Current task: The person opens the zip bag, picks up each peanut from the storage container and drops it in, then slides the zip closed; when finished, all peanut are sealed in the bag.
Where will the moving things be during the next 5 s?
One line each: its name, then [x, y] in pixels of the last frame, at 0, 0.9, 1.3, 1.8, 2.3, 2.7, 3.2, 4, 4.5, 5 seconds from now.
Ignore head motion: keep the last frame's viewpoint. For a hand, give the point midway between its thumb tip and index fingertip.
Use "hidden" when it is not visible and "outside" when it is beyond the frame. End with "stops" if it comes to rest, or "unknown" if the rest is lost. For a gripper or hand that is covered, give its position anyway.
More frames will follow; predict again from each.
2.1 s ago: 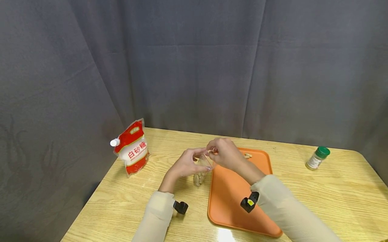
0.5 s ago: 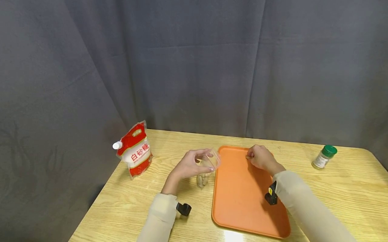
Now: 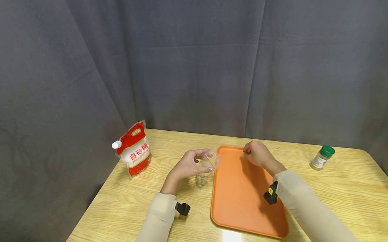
peanut in shell: [245, 153] [215, 152] [210, 154] hidden hidden hidden hidden hidden hidden hidden
peanut in shell: [252, 154] [252, 154] [252, 154] [252, 154] [252, 154] [252, 154] [251, 153] [219, 151] [209, 155] hidden
right hand: [242, 152] [215, 151] [210, 153] [218, 148] [244, 148] [251, 153] [249, 152] [220, 151] [213, 154] [216, 158]

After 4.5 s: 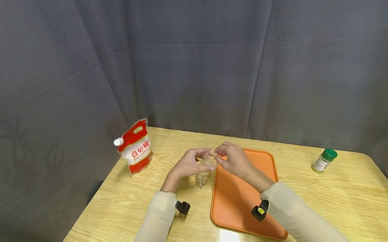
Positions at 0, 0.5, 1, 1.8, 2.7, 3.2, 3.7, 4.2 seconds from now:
clear zip bag with peanuts: [205, 168] [205, 168] [206, 167] [221, 159] [225, 168] stops
left hand: [212, 156] [213, 156] [213, 155] [208, 144] [219, 149] stops
right hand: [214, 154] [218, 158] [215, 164] [234, 148] [221, 152] [224, 153] [227, 153] [230, 153]

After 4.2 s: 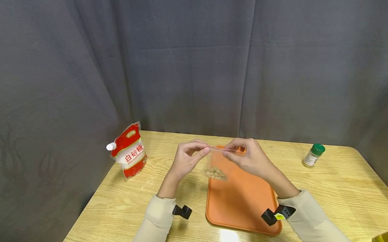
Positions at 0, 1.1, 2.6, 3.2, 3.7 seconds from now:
clear zip bag with peanuts: [218, 164] [223, 164] [217, 164] [219, 160] [210, 164]
left hand: [210, 148] [211, 148] [214, 149] [206, 144] [196, 151]
right hand: [222, 152] [231, 152] [216, 151] [232, 151] [221, 156]

